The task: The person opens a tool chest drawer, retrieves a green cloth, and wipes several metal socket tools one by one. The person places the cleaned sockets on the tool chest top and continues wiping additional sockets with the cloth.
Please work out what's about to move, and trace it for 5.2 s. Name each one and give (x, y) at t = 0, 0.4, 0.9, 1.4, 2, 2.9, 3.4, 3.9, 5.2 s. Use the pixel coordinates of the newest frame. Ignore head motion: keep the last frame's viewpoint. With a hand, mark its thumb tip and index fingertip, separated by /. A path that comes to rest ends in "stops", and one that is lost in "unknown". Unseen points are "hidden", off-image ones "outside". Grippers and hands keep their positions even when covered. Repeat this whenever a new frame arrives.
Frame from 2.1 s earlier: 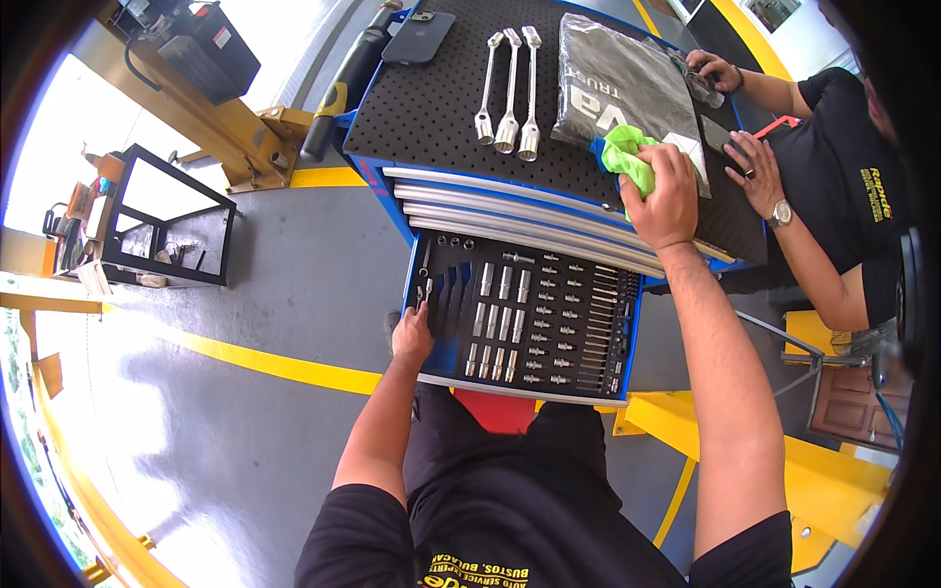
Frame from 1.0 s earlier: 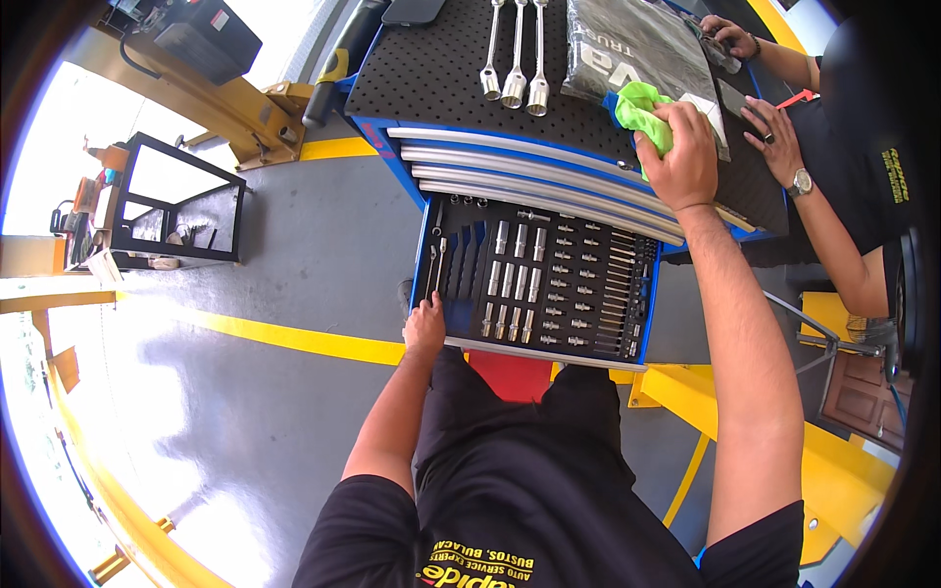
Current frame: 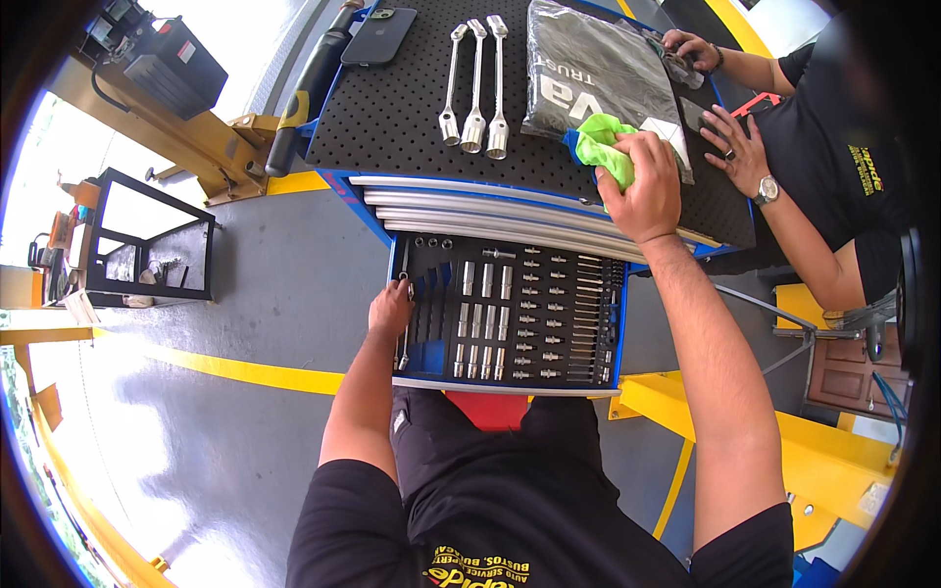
medium double-ended socket wrench: (451, 84) (451, 84) (451, 84) (444, 81) (376, 291) (416, 300) (417, 295) (416, 304) (423, 327)
left hand: (410, 302)/(409, 286) (405, 318)/(404, 317) (408, 348)/(406, 353) (446, 83)/(425, 81) (381, 295)/(381, 293) (415, 309)/(412, 295) (415, 311)/(413, 293) (409, 348)/(411, 327) (464, 114)/(449, 116)

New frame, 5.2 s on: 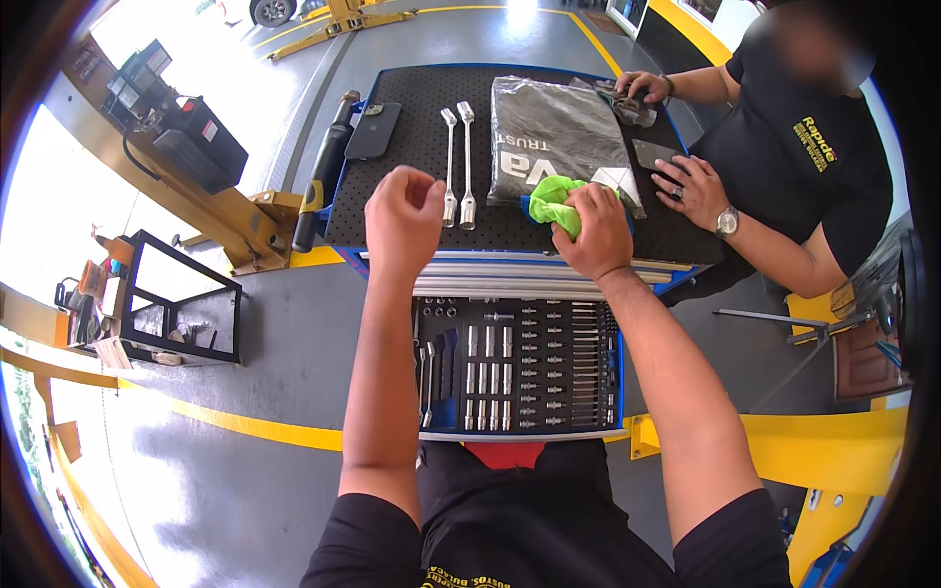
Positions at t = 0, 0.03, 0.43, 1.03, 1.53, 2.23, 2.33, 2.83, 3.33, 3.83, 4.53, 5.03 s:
green and blue cloth: (554, 203) (552, 202) (554, 197) (557, 196) (558, 198) (561, 200) (561, 199) (559, 202) (549, 203) (594, 205) (545, 352) (624, 167)
long double-ended socket wrench: (450, 166) (450, 166) (420, 187) (433, 371) (433, 364) (425, 346) stops
largest double-ended socket wrench: (468, 165) (468, 165) (468, 165) (468, 165) (468, 165) (468, 165) (468, 165) (468, 165) (446, 177) (462, 409) (518, 451) (444, 423)
left hand: (441, 194)/(430, 197) (439, 172)/(428, 174) (419, 197)/(415, 194) (437, 390)/(436, 390) (436, 384)/(436, 360) (421, 381)/(426, 366) (423, 395)/(427, 380) (444, 320)/(438, 323) (451, 180)/(439, 179) (446, 449)/(443, 440) (504, 476)/(505, 462) (438, 439)/(436, 433)
right hand: (560, 226)/(571, 206) (558, 224)/(569, 204) (561, 220)/(571, 198) (563, 214)/(573, 196) (563, 216)/(573, 198) (566, 216)/(576, 198) (565, 216)/(576, 199) (563, 224)/(575, 204) (556, 226)/(569, 204) (606, 206)/(591, 191) (546, 336)/(555, 330) (611, 167)/(623, 141)

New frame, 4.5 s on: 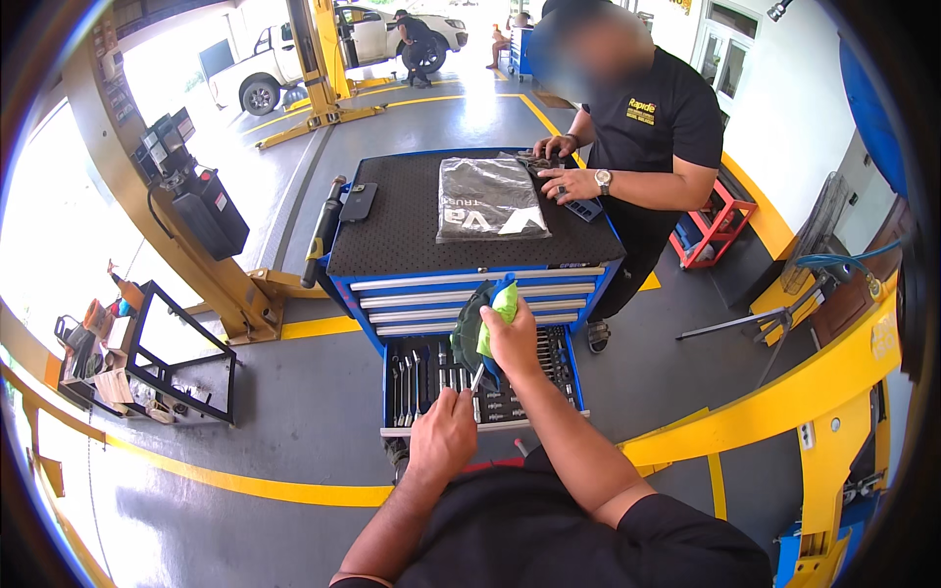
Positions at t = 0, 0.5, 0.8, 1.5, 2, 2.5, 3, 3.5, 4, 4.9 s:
green and blue cloth: (487, 320) (519, 198) (499, 227) stops
largest double-ended socket wrench: (475, 384) (425, 412) (424, 378) (430, 380) (431, 386) (430, 388) (430, 389) (431, 378) (429, 396) (431, 387)
left hand: (469, 411)/(468, 397) (422, 429)/(420, 425) (427, 397)/(425, 396) (432, 398)/(428, 394) (434, 403)/(430, 384) (431, 421)/(426, 399) (433, 419)/(426, 399) (432, 376)/(427, 377) (429, 396)/(430, 374) (432, 433)/(428, 417)
right hand: (484, 306)/(492, 307) (509, 199)/(517, 184) (503, 252)/(490, 227) stops

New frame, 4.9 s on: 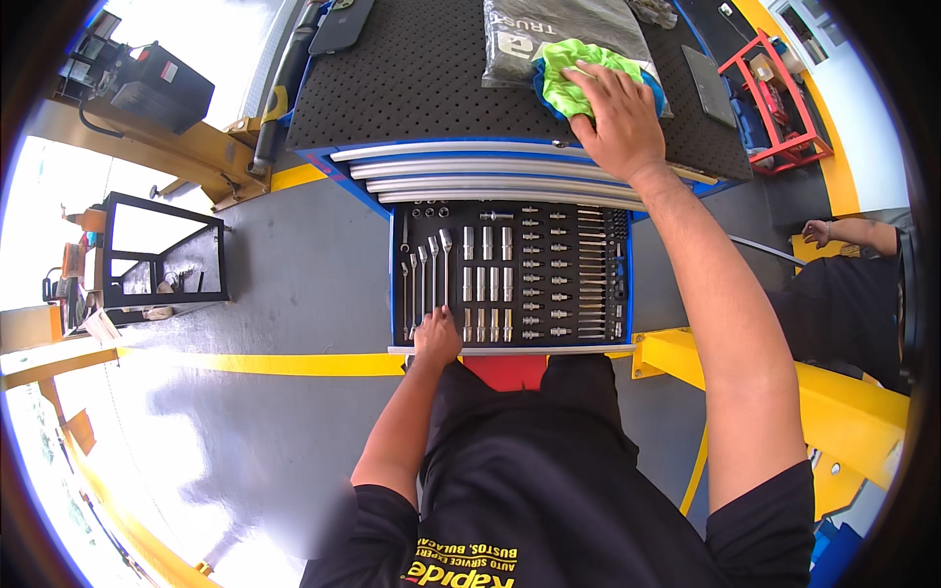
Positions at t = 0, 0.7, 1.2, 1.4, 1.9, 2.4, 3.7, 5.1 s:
green and blue cloth: (584, 78) (564, 140) (589, 296) (586, 299) (546, 327) (437, 327) (471, 259) (473, 230)
left hand: (447, 328)/(443, 304) (457, 323)/(432, 291) (578, 358)/(582, 311) (581, 360)/(578, 334) (547, 328)/(556, 328) (437, 328)/(429, 325) (467, 262)/(470, 245) (474, 234)/(463, 216)
right hand: (581, 110)/(569, 72) (556, 186)/(551, 142) (598, 270)/(567, 264) (589, 279)/(577, 279) (548, 315)/(541, 306) (564, 357)/(570, 342) (523, 305)/(529, 292) (501, 232)/(519, 222)

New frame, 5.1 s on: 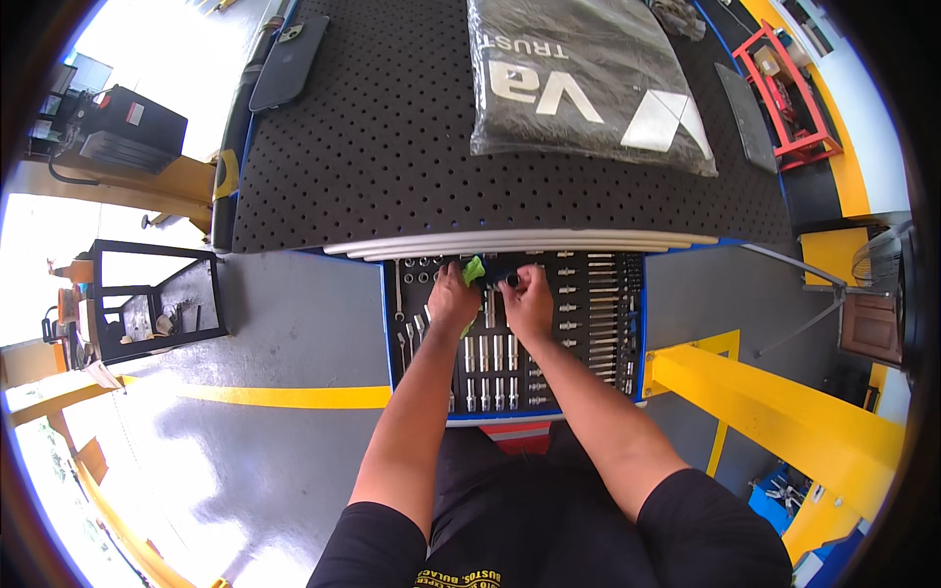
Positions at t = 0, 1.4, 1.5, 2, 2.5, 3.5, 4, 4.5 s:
green and blue cloth: (469, 279) (370, 204) (397, 119) (469, 322) (470, 315) (473, 332) (472, 320) (474, 330)
chrome deep socket: hidden (300, 110) (295, 106) (330, 113) stops
chrome deep socket: (512, 279) (367, 142) (385, 128) (449, 83) stops
left hand: (471, 285)/(458, 264) (399, 181)/(320, 128) (398, 83)/(361, 64) (476, 326)/(469, 313) (474, 321)/(468, 302) (485, 328)/(487, 303) (491, 313)/(479, 297) (494, 315)/(471, 293)
right hand: (500, 285)/(519, 273) (487, 90)/(499, 66) (479, 87)/(491, 67) (483, 93)/(499, 72) (480, 98)/(499, 72) (478, 98)/(492, 71) (480, 90)/(500, 68) (478, 98)/(489, 71)

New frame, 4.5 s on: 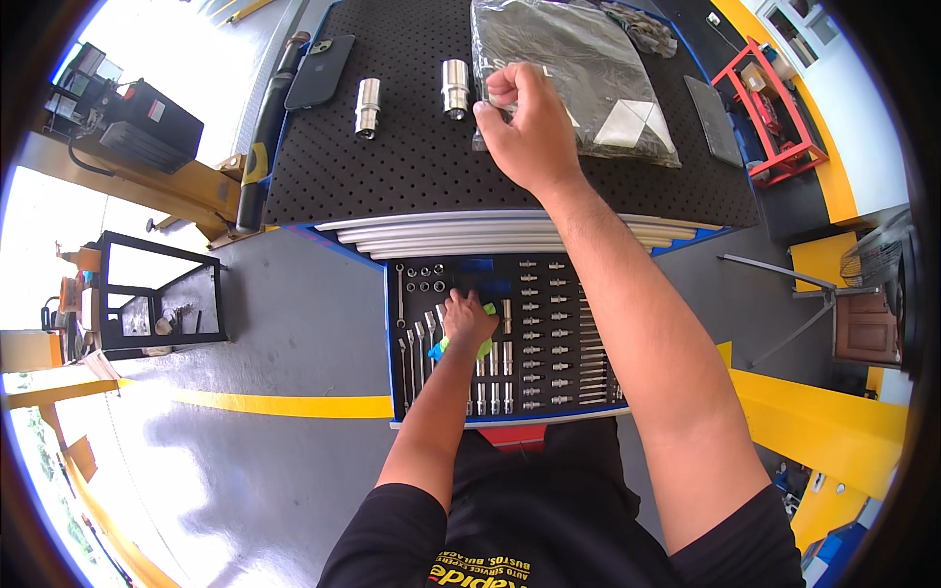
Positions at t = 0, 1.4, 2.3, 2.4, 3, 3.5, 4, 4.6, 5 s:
green and blue cloth: (472, 331) (397, 221) (466, 382) (467, 382) (405, 248) (458, 346) (481, 371) (490, 352) (414, 208)
chrome deep socket: (506, 316) (506, 316) (504, 313) (505, 313) (433, 128) (418, 128) stops
chrome deep socket: (475, 337) (475, 337) hidden hidden (352, 168) (384, 168) stops
chrome deep socket: (507, 357) (507, 357) (507, 357) (507, 357) (507, 357) (507, 357) (511, 347) (476, 160) (473, 141)
chrome deep socket: (480, 350) (480, 350) (480, 350) (480, 350) (480, 350) (480, 350) (482, 337) (483, 321) (434, 118)
left hand: (492, 317)/(470, 296) (392, 196)/(369, 181) (469, 357)/(468, 340) (470, 355)/(469, 339) (392, 177)/(357, 163) (453, 328)/(449, 308) (486, 355)/(479, 331) (491, 325)/(475, 309) (412, 137)/(360, 110)
right hand: (485, 106)/(494, 86) (494, 95)/(504, 87) (498, 313)/(506, 293) (498, 312)/(506, 290) (407, 112)/(430, 88) (516, 332)/(512, 310) (505, 352)/(512, 330) (449, 145)/(481, 93) (495, 215)/(511, 195)

